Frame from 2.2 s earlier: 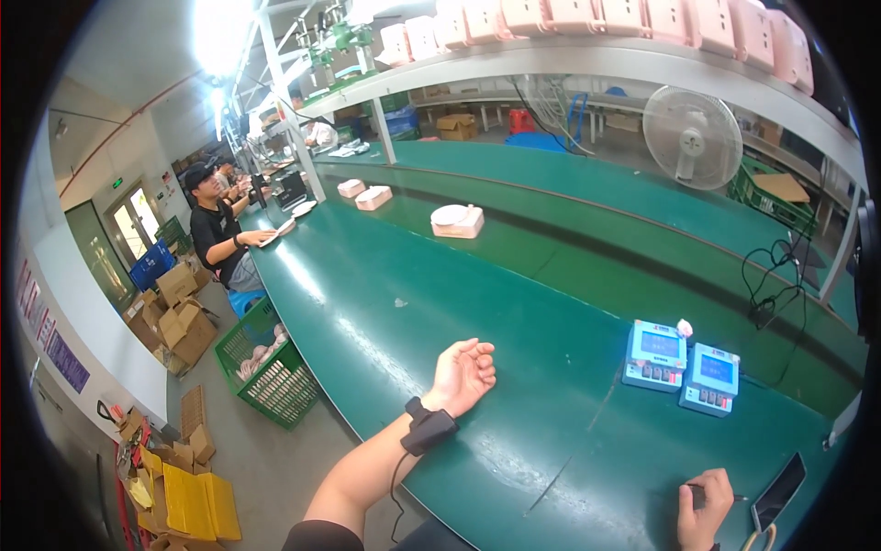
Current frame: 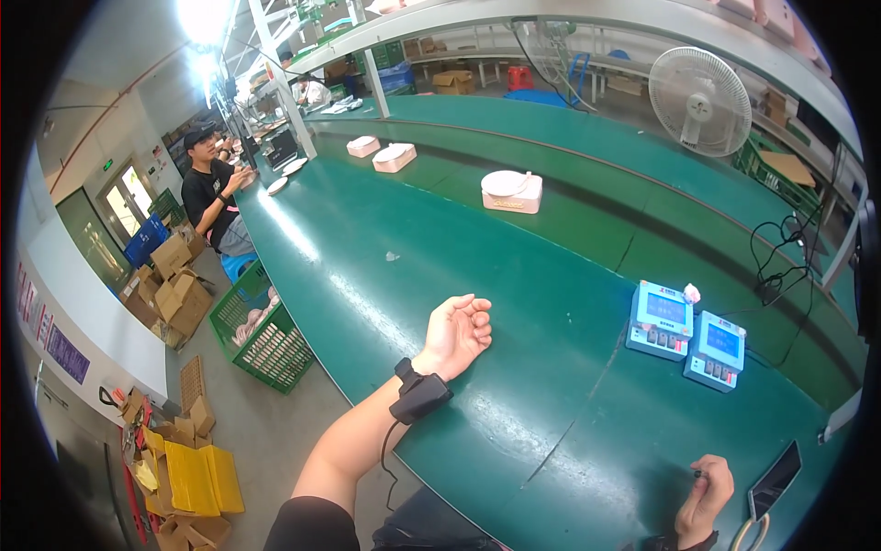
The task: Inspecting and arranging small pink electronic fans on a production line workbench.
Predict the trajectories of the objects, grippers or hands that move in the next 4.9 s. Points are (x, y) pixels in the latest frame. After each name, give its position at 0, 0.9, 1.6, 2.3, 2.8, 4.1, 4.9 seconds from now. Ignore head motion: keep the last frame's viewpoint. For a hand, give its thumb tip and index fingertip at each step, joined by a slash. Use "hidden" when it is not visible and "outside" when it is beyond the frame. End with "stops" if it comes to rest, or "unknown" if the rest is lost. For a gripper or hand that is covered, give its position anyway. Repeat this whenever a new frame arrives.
pink turntable-shaped device: (512, 191) (512, 191) (562, 207) (592, 424) (614, 426) stops
black pen: (698, 477) (735, 453) (733, 448) (744, 452) (727, 474) stops
right hand: (700, 476)/(701, 474) (665, 500)/(683, 503) (658, 506)/(671, 500) (673, 477)/(682, 475) (682, 460)/(697, 446) (603, 483)/(600, 469) (590, 490)/(587, 475)

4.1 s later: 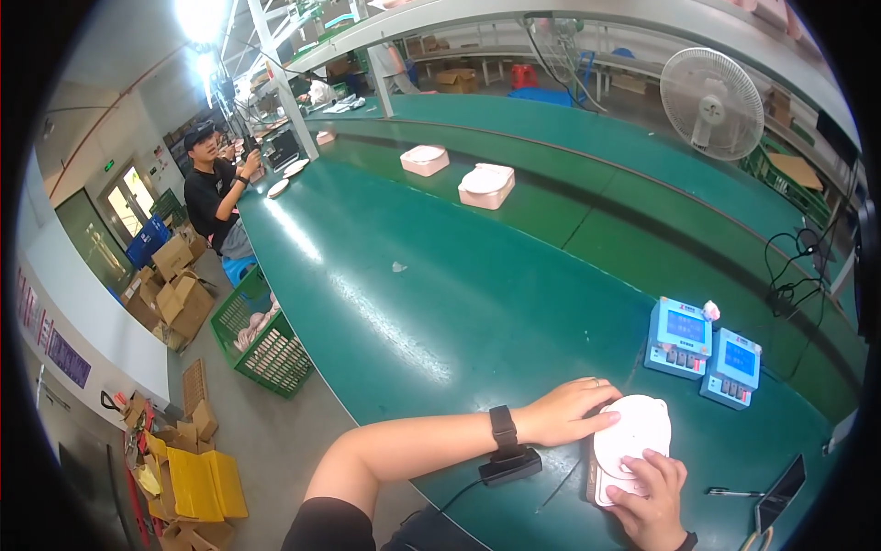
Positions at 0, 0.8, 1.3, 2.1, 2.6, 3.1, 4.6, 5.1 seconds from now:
pink turntable-shaped device: (630, 448) (630, 446) (627, 448) (635, 443) (657, 429) (649, 431) (659, 447) (659, 449)
pink turntable-shaped device: (486, 185) (486, 185) (486, 185) (486, 185) (569, 215) (600, 268) (588, 401) (587, 399)
left hand: (615, 417)/(616, 403) (607, 418)/(610, 403) (609, 412)/(610, 399) (612, 413)/(617, 395) (575, 235)/(538, 197) (573, 303)/(585, 229) (565, 435)/(591, 349) unknown
right hand: (615, 503)/(614, 491) (601, 508)/(600, 495) (608, 508)/(609, 495) (617, 501)/(626, 488) (615, 493)/(624, 475) (619, 492)/(625, 478) (621, 496)/(644, 483) (612, 496)/(639, 483)

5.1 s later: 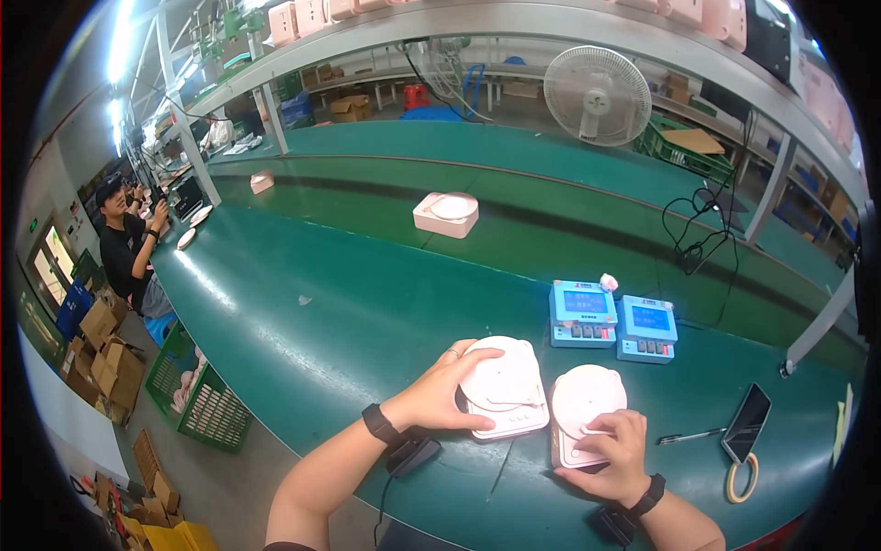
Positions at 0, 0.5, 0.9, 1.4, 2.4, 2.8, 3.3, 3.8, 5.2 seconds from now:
pink turntable-shaped device: (500, 386) (502, 385) (513, 412) stops
pink turntable-shaped device: (446, 214) (446, 214) (446, 214) (510, 223) (441, 365) (443, 364) (441, 360) stops

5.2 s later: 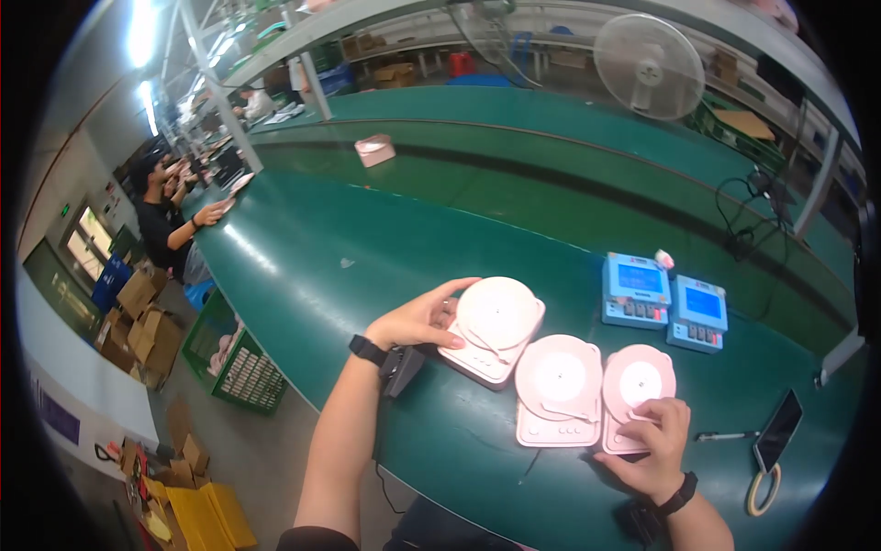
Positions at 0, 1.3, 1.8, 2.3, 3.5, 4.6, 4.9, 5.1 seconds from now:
pink turntable-shaped device: (637, 397) (636, 399) (630, 400) (627, 386) (628, 385) (629, 391) (649, 387) (653, 386)
pink turntable-shaped device: (491, 328) (491, 330) (486, 328) (486, 327) hidden (491, 346) (507, 358) (510, 362)
left hand: (463, 349)/(478, 283) (458, 348)/(475, 286) (465, 323)/(469, 284) (465, 319)/(469, 284) unknown
right hand: (601, 453)/(629, 434) (599, 458)/(624, 437) (642, 431)/(671, 370) (636, 424)/(666, 353) (625, 426)/(652, 368) (600, 453)/(606, 430) (616, 445)/(622, 426) (621, 442)/(627, 421)

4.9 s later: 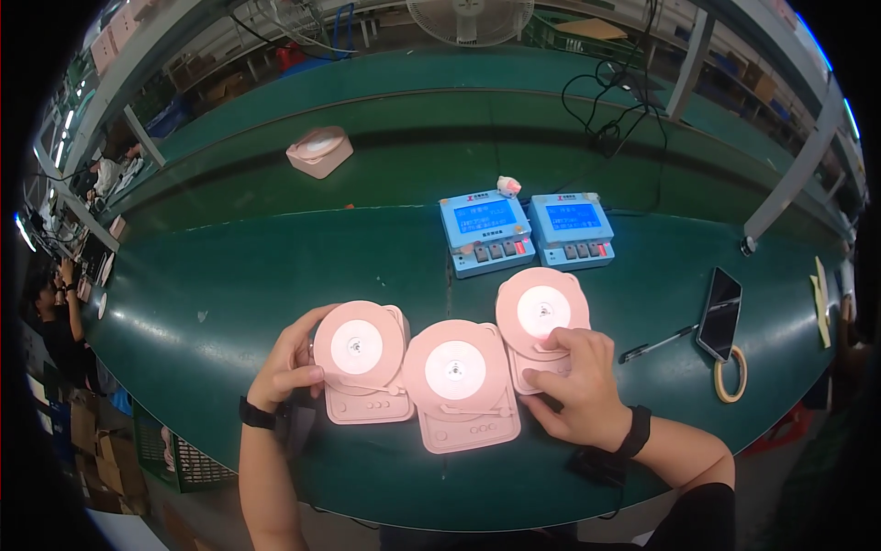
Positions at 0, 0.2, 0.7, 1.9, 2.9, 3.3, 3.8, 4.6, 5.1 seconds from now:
pink turntable-shaped device: (544, 328) (547, 324) (559, 318) (557, 301) (664, 368) (690, 282) (700, 250) (711, 189) (693, 184)
pink turntable-shaped device: (363, 361) (369, 362) (383, 370) stops
pink turntable-shaped device: (319, 152) (319, 152) (319, 152) (374, 148) (290, 358) (302, 361) (304, 355) (294, 370) (281, 381)
left hand: (326, 374)/(341, 310) (333, 374)/(345, 312) (323, 361)/(328, 301) (326, 180)/(351, 125) (275, 356)/(274, 311) (295, 362)/(297, 295) (291, 371)/(290, 301) (298, 382)/(295, 302) (284, 392)/(287, 312)
right hand: (534, 400)/(528, 381) (538, 394)/(533, 375) (535, 394)/(533, 375) (535, 398)/(535, 389) (617, 397)/(626, 370) (665, 315)/(695, 272) (691, 271)/(714, 230) (693, 220)/(700, 220) (670, 212)/(684, 196)

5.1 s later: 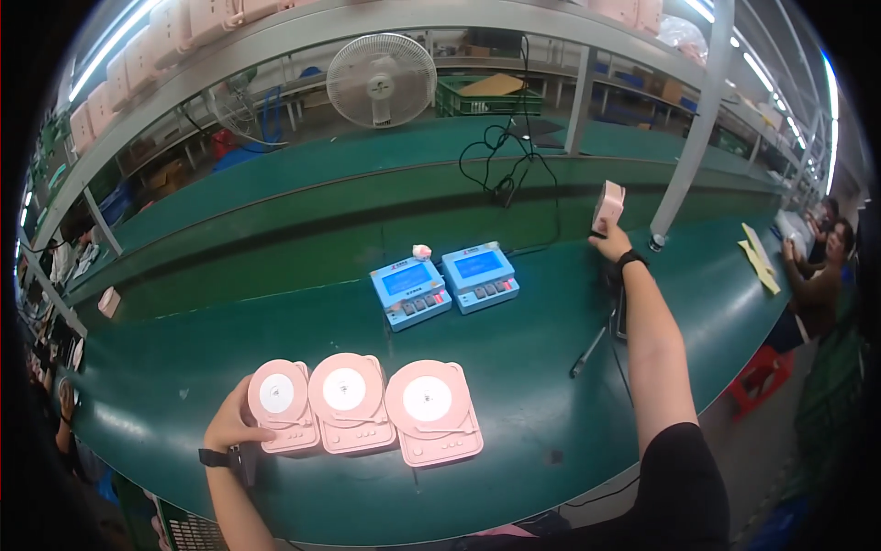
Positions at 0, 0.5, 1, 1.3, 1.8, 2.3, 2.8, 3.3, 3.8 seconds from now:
pink turntable-shaped device: (608, 208) (626, 244) (626, 244) (626, 244) (626, 244) (626, 244) hidden hidden hidden
pink turntable-shaped device: (432, 412) (432, 412) (480, 392) stops
pink turntable-shaped device: (284, 406) (289, 401) (335, 398) stops
left hand: (278, 438)/(272, 372) (283, 434)/(273, 371) (326, 430)/(307, 369) (331, 420)/(311, 358) (329, 426)/(308, 364) (326, 425)/(307, 364) (318, 411)/(308, 365) stops
right hand: (594, 238)/(606, 220) (502, 448)/(484, 346) (521, 438)/(500, 358) (511, 430)/(501, 357) (517, 410)/(508, 343) (533, 400)/(504, 347) (528, 404)/(503, 354) (527, 407)/(506, 360) (521, 410)/(503, 363)

